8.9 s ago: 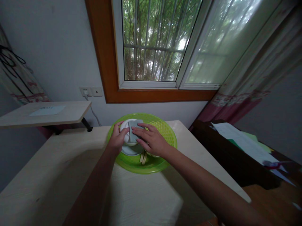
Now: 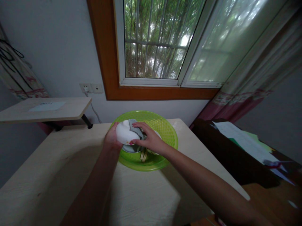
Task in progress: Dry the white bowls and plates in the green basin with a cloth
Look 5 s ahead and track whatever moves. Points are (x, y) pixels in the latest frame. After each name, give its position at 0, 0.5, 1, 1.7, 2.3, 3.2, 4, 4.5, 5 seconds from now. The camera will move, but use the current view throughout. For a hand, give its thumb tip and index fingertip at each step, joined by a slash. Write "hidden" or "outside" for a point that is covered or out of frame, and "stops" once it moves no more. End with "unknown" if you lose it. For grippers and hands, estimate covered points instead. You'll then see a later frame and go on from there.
right hand: (132, 143)/(133, 127) (132, 143)/(133, 127) (137, 138)/(133, 125) (142, 132)/(137, 131) (137, 141)/(134, 129) (138, 133)/(132, 126) (137, 136)/(133, 133) (137, 131)/(139, 124) (140, 129)/(139, 124)

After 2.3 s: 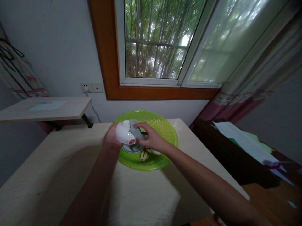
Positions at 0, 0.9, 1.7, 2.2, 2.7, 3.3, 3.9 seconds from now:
right hand: (137, 140)/(134, 128) (138, 132)/(132, 126) (137, 136)/(133, 133) (138, 131)/(139, 123) (140, 129)/(139, 124) (141, 127)/(139, 123) (138, 129)/(140, 120)

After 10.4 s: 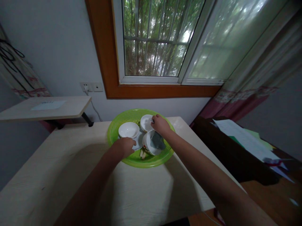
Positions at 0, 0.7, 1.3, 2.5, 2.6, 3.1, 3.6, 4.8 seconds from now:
gray cloth: (158, 139) (157, 141) (156, 141) (154, 143) stops
white patterned plate: (135, 141) (134, 140) (135, 139) (129, 142) (129, 142) (128, 145) (128, 150) (131, 131)
white bowl with red pattern: (129, 131) (129, 131) (131, 128) (132, 134) (131, 134) (130, 137) (129, 138) (127, 143)
left hand: (132, 151)/(134, 147) (132, 147)/(132, 149) (126, 143)/(126, 147) (114, 141)/(114, 144) (114, 141)/(115, 145) (116, 140)/(115, 145) (117, 139)/(116, 144) (115, 127)/(115, 130)
right hand: (153, 122)/(153, 121) (150, 125)/(150, 124) (146, 126)/(146, 125) (146, 128)/(146, 127) (146, 128)/(146, 127) (146, 129)/(144, 128) (145, 131)/(143, 129) (141, 127)/(142, 134)

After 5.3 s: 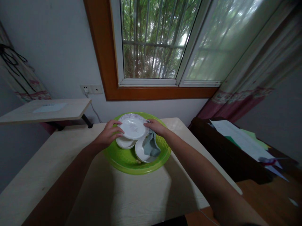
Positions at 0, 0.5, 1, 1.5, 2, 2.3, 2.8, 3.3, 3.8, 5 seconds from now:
gray cloth: (151, 145) (150, 143) (151, 138) (149, 114) (125, 123) (129, 126) (131, 130) (126, 138) (134, 134) (130, 127)
white patterned plate: (134, 126) (134, 125) (131, 126) (129, 125) (126, 126) (128, 132) (125, 127) (130, 130) (127, 128) (128, 131)
left hand: (122, 134)/(123, 132) (125, 131)/(124, 123) (123, 132)/(124, 124) (120, 129)/(122, 121) (116, 130)/(119, 122) (118, 132)/(121, 124) (116, 129)/(119, 122) (120, 133)/(125, 123) (117, 131)/(121, 122) (118, 132)/(122, 122)
right hand: (145, 125)/(144, 127) (145, 122)/(144, 125) (150, 113)/(150, 118) (153, 100)/(151, 101) (131, 127)/(128, 127) (127, 132)/(124, 126) (129, 131)/(134, 136) (124, 138)/(118, 132) (130, 129)/(139, 134) (131, 130)/(134, 127)

